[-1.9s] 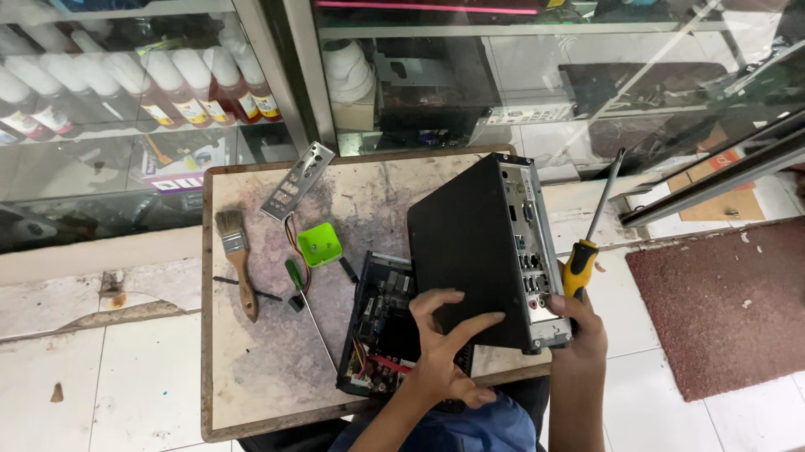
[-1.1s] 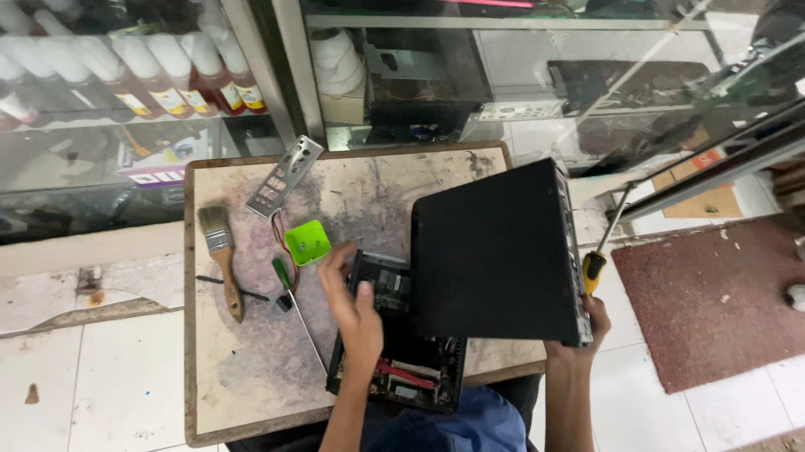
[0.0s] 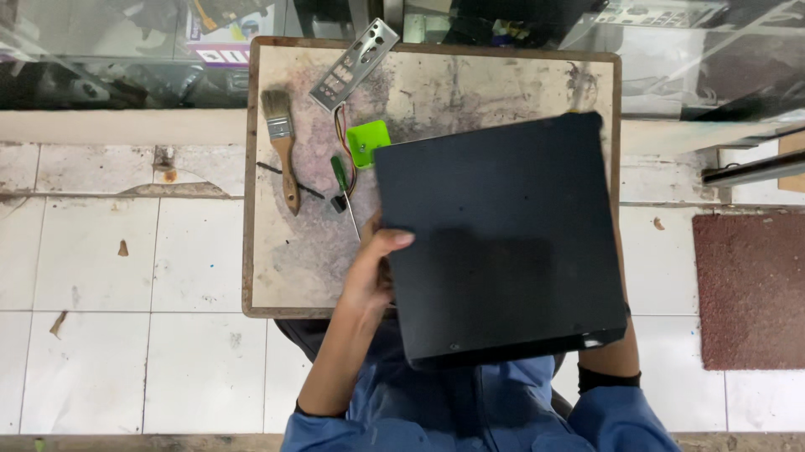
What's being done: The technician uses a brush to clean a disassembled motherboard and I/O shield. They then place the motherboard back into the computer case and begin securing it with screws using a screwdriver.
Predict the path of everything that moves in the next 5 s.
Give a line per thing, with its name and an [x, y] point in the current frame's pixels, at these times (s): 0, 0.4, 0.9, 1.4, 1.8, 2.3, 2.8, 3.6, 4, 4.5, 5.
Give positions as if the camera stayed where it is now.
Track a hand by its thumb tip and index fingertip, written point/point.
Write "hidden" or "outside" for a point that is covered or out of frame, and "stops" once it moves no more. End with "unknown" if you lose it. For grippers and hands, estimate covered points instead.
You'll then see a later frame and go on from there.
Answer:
closed black computer case: [501, 239] [284, 213] [329, 227] [383, 243] [434, 258] [456, 249] [463, 254] [463, 251] [464, 251] [468, 247] [471, 239]
open computer chassis with motherboard: [467, 258] [470, 257] [502, 212] [525, 126] stops
yellow and black screwdriver: [577, 231] [543, 233] [602, 173] [628, 111] [637, 205] [566, 232] [558, 204] [614, 202] [629, 262] [599, 346] [597, 354]
left hand: [406, 231]/[400, 210] [246, 309]/[256, 285] unknown
right hand: [565, 155]/[574, 159] [512, 264]/[530, 270] [565, 211]/[582, 211] [589, 147]/[606, 155] [597, 216]/[596, 216] [544, 243]/[543, 237] [535, 214]/[533, 225] [583, 216]/[602, 235] [625, 295]/[631, 277] [614, 376]/[601, 349] [611, 391]/[608, 364]

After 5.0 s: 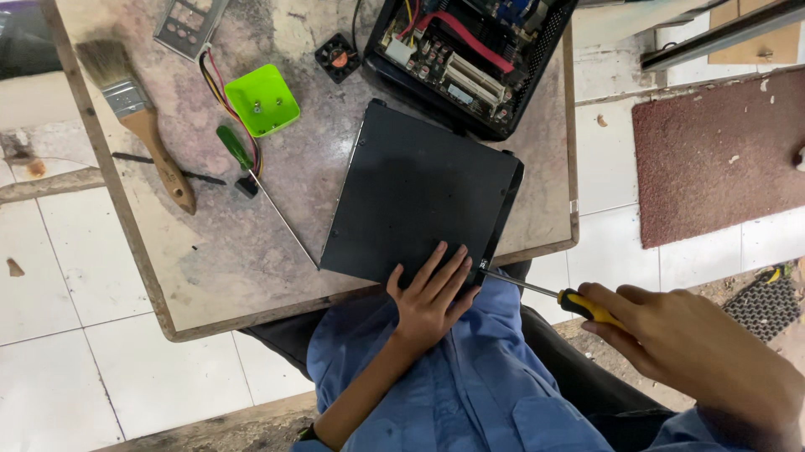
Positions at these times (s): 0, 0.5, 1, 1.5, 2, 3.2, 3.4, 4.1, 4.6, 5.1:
closed black computer case: [421, 195] [421, 193] [421, 196] [421, 200] [421, 201] [417, 205] [418, 207] [422, 203] [420, 208] [407, 220]
yellow and black screwdriver: [572, 300] [565, 307] [509, 295] [512, 291] [516, 286] [552, 314] [545, 304] [537, 313] [529, 301] [402, 223]
left hand: [481, 290]/[472, 270] [480, 289]/[472, 271] [473, 294]/[473, 274] [494, 296]/[483, 302] [495, 289]/[495, 257] [472, 223]/[479, 213] [471, 223]/[479, 216] [484, 301]/[398, 254] [449, 299]/[375, 268] [346, 252]/[329, 233]
right hand: [590, 339]/[584, 308] [582, 344]/[586, 327] [558, 328]/[545, 309] [488, 336]/[499, 283] [565, 293]/[567, 315] [567, 338]/[541, 334] [538, 331]/[574, 302] [522, 333]/[582, 357] [536, 311]/[558, 303] [472, 250]/[418, 192]

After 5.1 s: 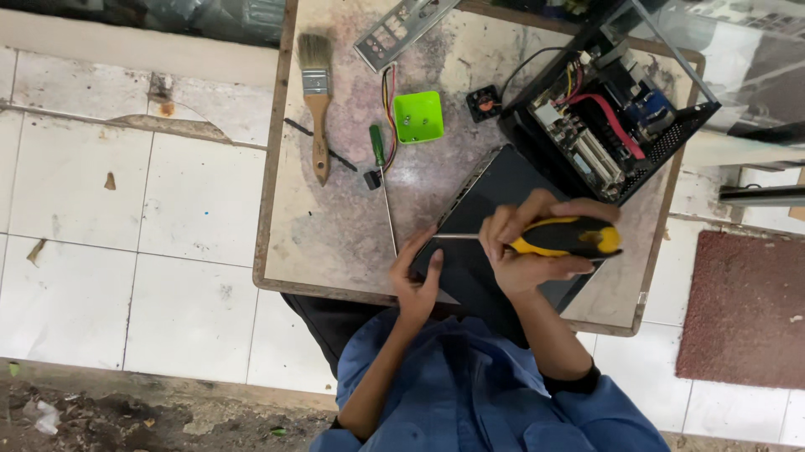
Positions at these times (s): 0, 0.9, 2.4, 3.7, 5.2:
closed black computer case: [506, 245] [509, 234] [521, 250] [541, 279] [529, 263]
yellow and black screwdriver: [535, 237] [502, 252] [508, 270] [472, 242] [616, 246]
left hand: [440, 254]/[434, 233] [441, 252]/[439, 234] [455, 254]/[459, 247] [471, 271]/[447, 237] [459, 263]/[458, 240]
right hand: [592, 278]/[560, 216] [527, 295]/[483, 236] [463, 319]/[476, 301] [426, 300]/[455, 240] [642, 286]/[665, 246]

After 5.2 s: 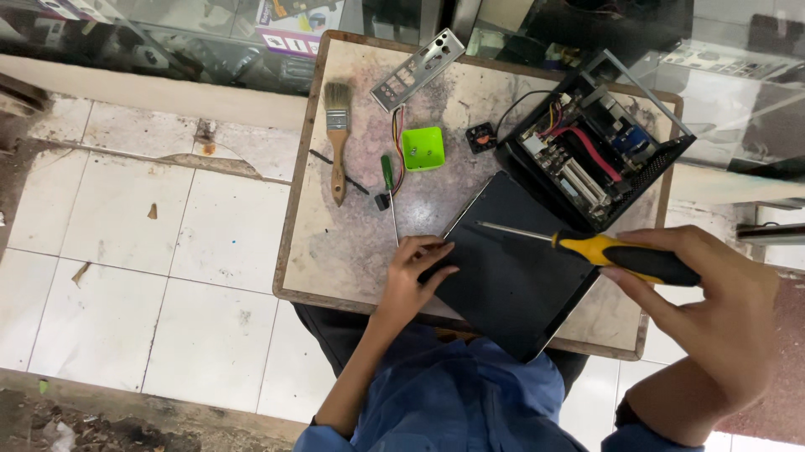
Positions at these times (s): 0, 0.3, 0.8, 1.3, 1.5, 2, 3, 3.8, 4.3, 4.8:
closed black computer case: [513, 266] [516, 266] [517, 270] [510, 266] [508, 266] [523, 266] [532, 268] stops
yellow and black screwdriver: [581, 246] [610, 262] [608, 249] [560, 213] [558, 211] hidden hidden hidden hidden hidden
left hand: [457, 275]/[455, 252] [449, 262]/[454, 256] [423, 154]/[425, 144] [488, 219]/[493, 199] [488, 218]/[492, 198] [490, 208]/[497, 198] [476, 205]/[485, 208] [465, 207]/[465, 227] [465, 207]/[479, 198] [470, 210]/[478, 203]
right hand: [605, 279]/[621, 244] [641, 299]/[663, 271] [631, 280]/[650, 258] [578, 235]/[586, 214] [574, 233]/[582, 213] [500, 195]/[553, 206] [496, 180]/[521, 208] [507, 185]/[508, 204] [525, 167]/[513, 170] [517, 178]/[490, 166]

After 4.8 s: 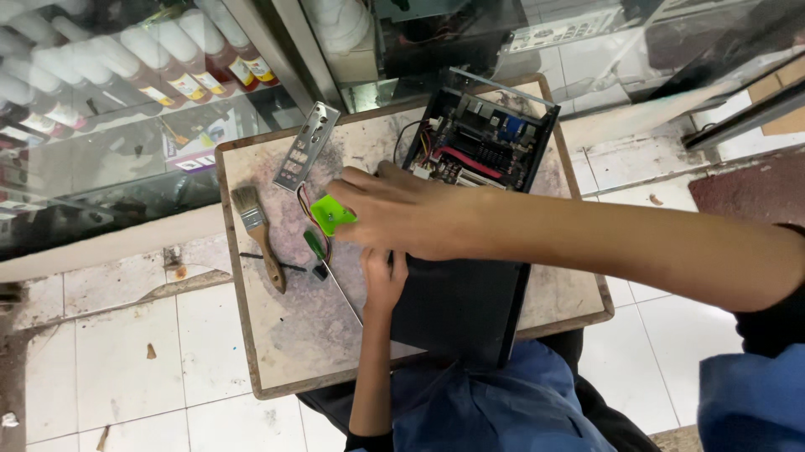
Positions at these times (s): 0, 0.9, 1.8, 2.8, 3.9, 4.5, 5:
closed black computer case: [458, 286] [458, 291] [459, 293] [447, 309] [408, 313] [418, 295] [424, 292]
yellow and black screwdriver: hidden hidden [395, 212] [557, 257] [502, 198] [487, 205] [464, 222]
left hand: [398, 249]/[402, 240] [385, 256]/[386, 258] [409, 239]/[405, 232] [398, 283]/[390, 255] [438, 232]/[452, 215] [451, 239]/[458, 231] [451, 241]/[461, 235]
right hand: [391, 224]/[356, 228] [369, 214]/[356, 217] [403, 204]/[395, 196] [554, 279]/[532, 286] [557, 205]/[503, 186] [536, 220]/[478, 205] [464, 226]/[477, 212]

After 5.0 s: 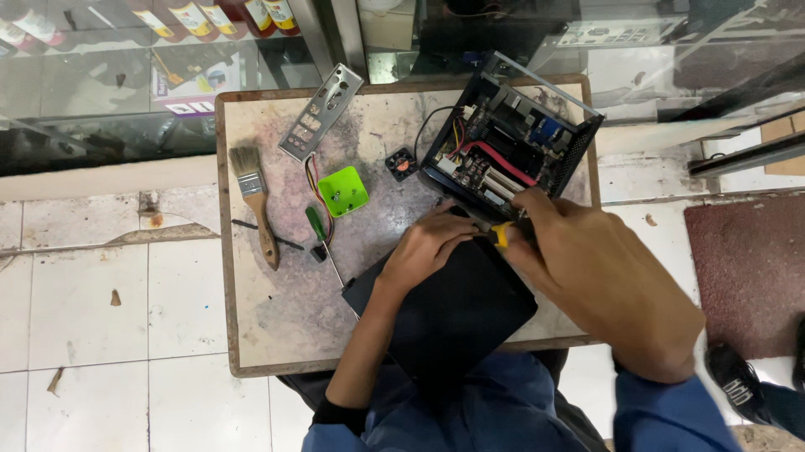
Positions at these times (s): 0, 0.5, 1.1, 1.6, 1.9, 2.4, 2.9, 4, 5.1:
closed black computer case: [440, 299] [440, 303] [436, 312] [438, 305] [440, 305] [439, 305] [441, 305] [444, 322] [436, 319]
yellow and black screwdriver: [504, 235] hidden hidden hidden hidden [474, 218] [495, 208] [552, 256] [491, 213]
left hand: [469, 244]/[481, 239] [474, 243]/[487, 236] [477, 240]/[471, 241] [477, 243]/[478, 234] [475, 244]/[480, 229] [473, 242]/[470, 234] [470, 246]/[477, 229] [400, 307]/[384, 271] [388, 335]/[396, 324]
right hand: [505, 240]/[519, 225] [497, 231]/[521, 247] [465, 221]/[485, 198] [471, 265]/[482, 214] [470, 266]/[471, 186] [456, 250]/[465, 189] [489, 235]/[504, 200] [580, 293]/[575, 289] [561, 225]/[511, 189]

